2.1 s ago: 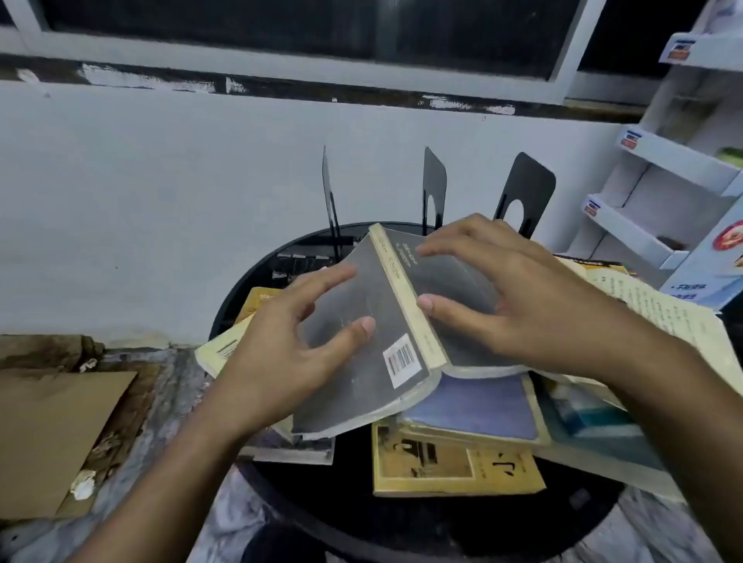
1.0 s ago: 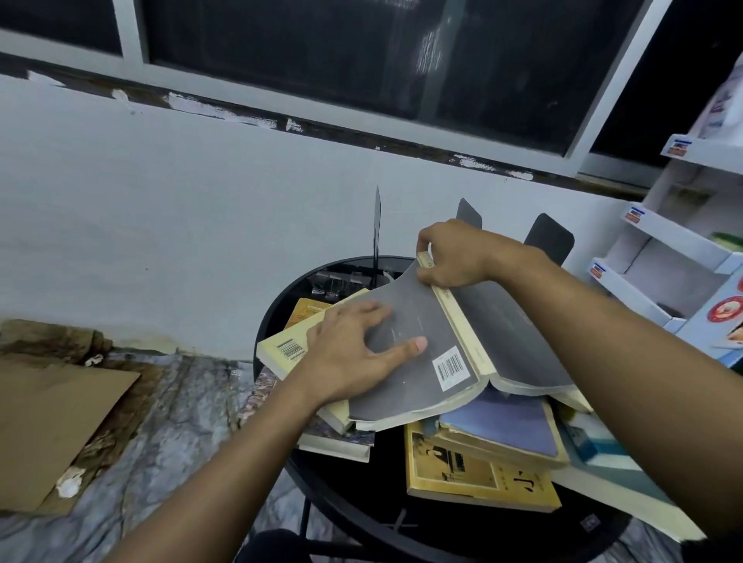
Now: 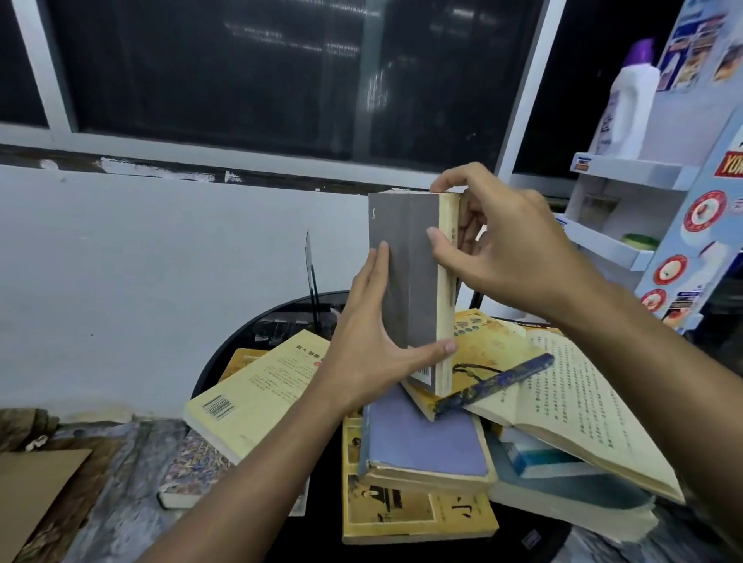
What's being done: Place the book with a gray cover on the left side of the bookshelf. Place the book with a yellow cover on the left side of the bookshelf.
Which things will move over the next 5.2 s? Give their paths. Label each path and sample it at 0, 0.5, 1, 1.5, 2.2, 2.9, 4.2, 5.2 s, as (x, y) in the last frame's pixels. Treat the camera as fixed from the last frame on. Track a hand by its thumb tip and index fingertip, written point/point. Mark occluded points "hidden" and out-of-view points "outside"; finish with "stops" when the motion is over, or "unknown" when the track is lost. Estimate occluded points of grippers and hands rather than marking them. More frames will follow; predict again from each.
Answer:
gray-covered book: (413, 290) (407, 283) (355, 247) (332, 267) (320, 279) (317, 273) (365, 257) (365, 257)
yellow book with medallion picture: (482, 360) (482, 360) (482, 360) (482, 360) (482, 360) (482, 360) (487, 357) (469, 351)
left hand: (462, 344)/(384, 238) (437, 338)/(383, 233) (322, 277)/(310, 224) (319, 283)/(310, 234) (317, 283)/(312, 233) (325, 290)/(325, 237) (453, 323)/(442, 307) (434, 327)/(408, 327)
right hand: (428, 230)/(434, 190) (408, 202)/(407, 184) (369, 180)/(378, 177) (350, 224)/(348, 208) (323, 247)/(326, 244) (322, 281)/(309, 230) (535, 366)/(545, 360) (493, 332)/(500, 320)

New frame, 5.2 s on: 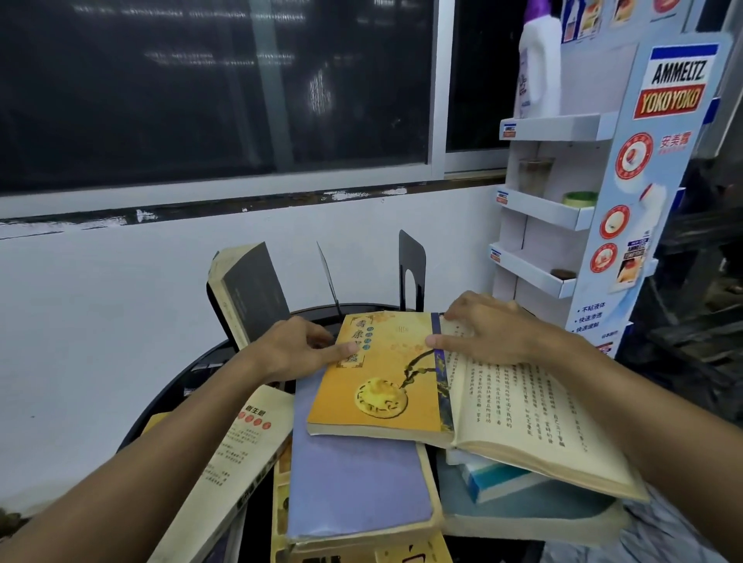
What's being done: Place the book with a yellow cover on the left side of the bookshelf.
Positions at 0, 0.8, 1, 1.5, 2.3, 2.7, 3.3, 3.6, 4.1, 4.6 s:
gray-covered book: (250, 297) (250, 297) (250, 297) (250, 297) (240, 312) (221, 322) (223, 324) (228, 323) (226, 326) (221, 329)
yellow book with medallion picture: (385, 374) (379, 352) (371, 339) (357, 326) (282, 281) (259, 305) (260, 317) (256, 315) (252, 318) (247, 320)
left hand: (359, 347)/(342, 347) (344, 328)/(341, 312) (338, 312)/(334, 292) (326, 295)/(324, 267) (236, 294)/(226, 260) (232, 303)/(224, 266) (234, 310)/(225, 267) (234, 314)/(226, 261) (231, 313)/(231, 269) (238, 283)/(222, 244)
right hand: (426, 337)/(440, 317) (415, 316)/(427, 294) (410, 291)/(429, 277) (382, 254)/(410, 242) (274, 229)/(292, 214) (247, 268)/(259, 256) (233, 294)/(250, 264) (246, 327)/(233, 264) (244, 323)/(225, 261) (267, 317)/(263, 277)

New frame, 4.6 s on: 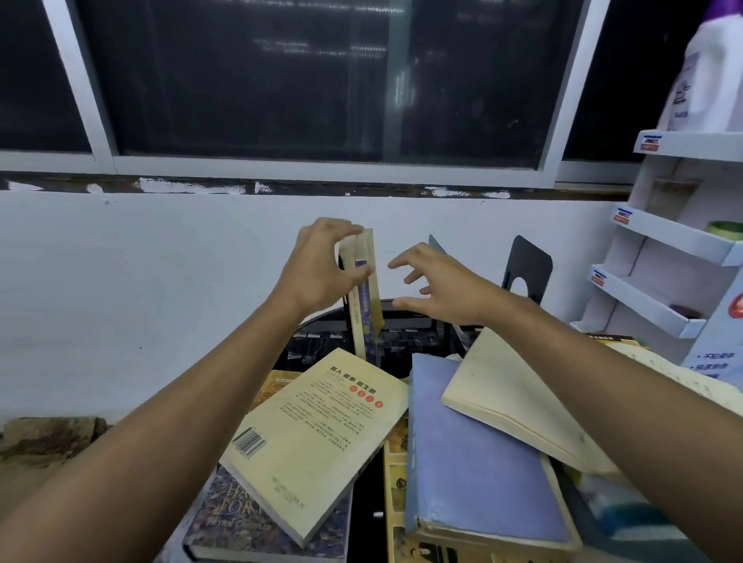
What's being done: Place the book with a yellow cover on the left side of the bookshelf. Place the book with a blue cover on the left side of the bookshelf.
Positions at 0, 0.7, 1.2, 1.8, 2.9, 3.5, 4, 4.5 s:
blue book with calligraphy cover: (563, 400) (697, 427) (733, 432) outside outside outside outside outside
left hand: (371, 264)/(361, 224) (518, 333)/(500, 324) (523, 350)/(497, 366) (628, 260)/(626, 280) (654, 409)/(625, 371) (655, 382)/(670, 348) (618, 303)/(623, 235) (631, 328)/(642, 274)
right hand: (392, 300)/(389, 262) (597, 370)/(583, 339) (710, 435)/(673, 394) outside/(717, 386) outside outside outside (708, 298)/outside

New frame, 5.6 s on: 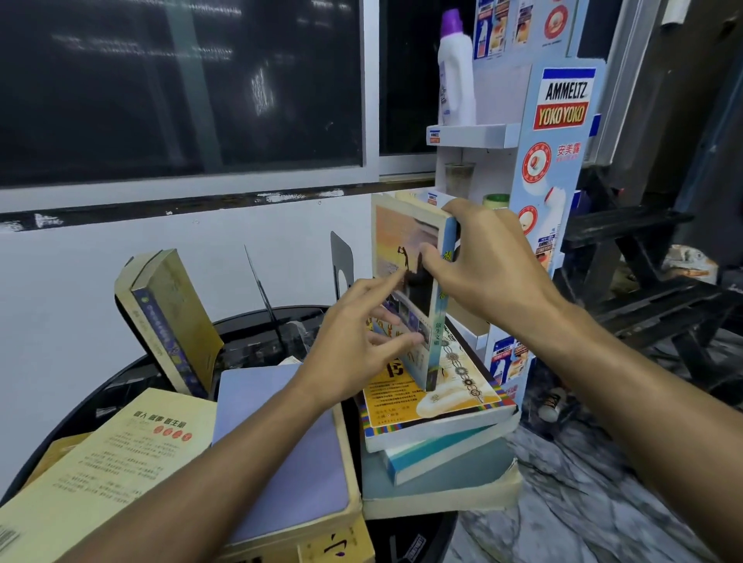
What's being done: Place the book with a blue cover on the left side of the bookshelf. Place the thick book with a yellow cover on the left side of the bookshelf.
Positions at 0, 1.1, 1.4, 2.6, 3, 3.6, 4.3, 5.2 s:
blue book with calligraphy cover: (412, 290) (164, 292) (153, 291) (159, 321) (154, 320) (155, 319) (217, 302) (217, 302)
left hand: (419, 335)/(404, 260) (156, 310)/(140, 268) (161, 311)/(143, 270) (153, 314)/(141, 268) (158, 313)/(145, 266) (158, 313)/(144, 268) (221, 307)/(225, 279) (373, 339)/(356, 348)
right hand: (419, 239)/(431, 215) (191, 225)/(214, 233) (172, 224)/(195, 233) (161, 296)/(166, 262) (174, 322)/(151, 265) (174, 322)/(149, 265) (279, 325)/(275, 300) (433, 331)/(441, 317)

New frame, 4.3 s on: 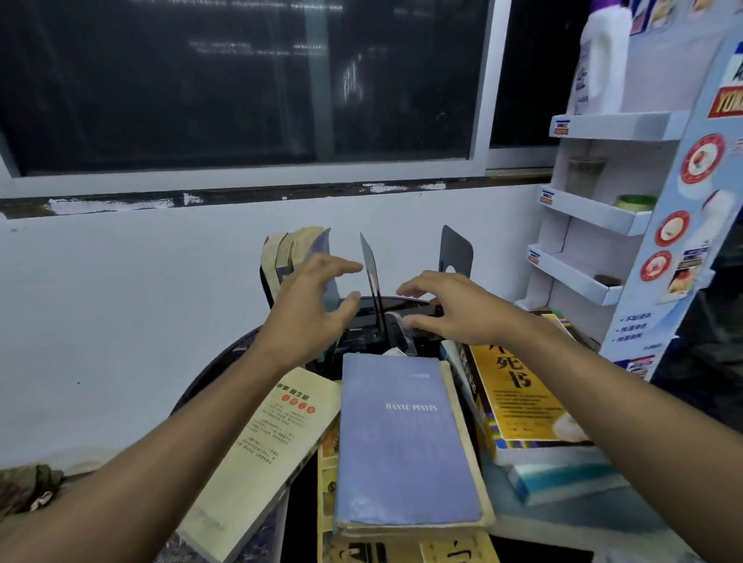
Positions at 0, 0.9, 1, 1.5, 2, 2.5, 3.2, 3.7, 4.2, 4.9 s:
thick yellow book with black spine: (528, 389) (574, 386) (575, 384) (579, 373) (590, 299) (581, 288) (619, 309) (683, 329) (665, 325) (474, 296)
left hand: (357, 292)/(362, 264) (498, 344)/(469, 349) (505, 343)/(469, 349) (494, 338)/(480, 335) (493, 276)/(480, 221) (501, 275)/(486, 215) (537, 333)/(535, 275) (638, 379)/(612, 270) (609, 351)/(605, 276) (329, 274)/(331, 239)
right hand: (403, 316)/(397, 290) (565, 344)/(568, 330) (565, 343)/(568, 341) (574, 331)/(566, 325) (609, 269)/(612, 229) (592, 266)/(607, 220) (533, 278)/(563, 210) (588, 268)/(618, 220) (624, 240)/(643, 229) (461, 196)/(484, 198)

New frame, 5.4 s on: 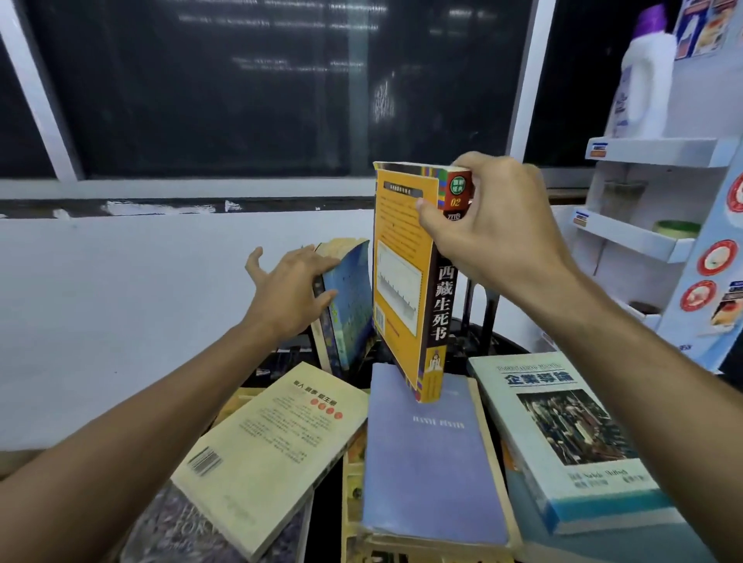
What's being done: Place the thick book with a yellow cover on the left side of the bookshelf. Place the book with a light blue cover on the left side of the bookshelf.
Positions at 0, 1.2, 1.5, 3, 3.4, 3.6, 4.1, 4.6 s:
blue book with calligraphy cover: (348, 304) (331, 311) (332, 309) stops
thick yellow book with black spine: (418, 279) (357, 295) (359, 303) (349, 307) (350, 300) stops
left hand: (334, 288)/(337, 257) (329, 290)/(327, 257) (330, 289)/(327, 257) (334, 286)/(335, 254) (362, 343)/(359, 304) (379, 388)/(374, 343) (396, 431)/(399, 395) (400, 444)/(392, 386)
right hand: (415, 191)/(441, 192) (345, 246)/(360, 246) (347, 257)/(361, 256) (349, 300)/(354, 239) (417, 355)/(422, 329) (453, 387)/(460, 363) (446, 443)/(455, 413) (443, 444)/(452, 399)

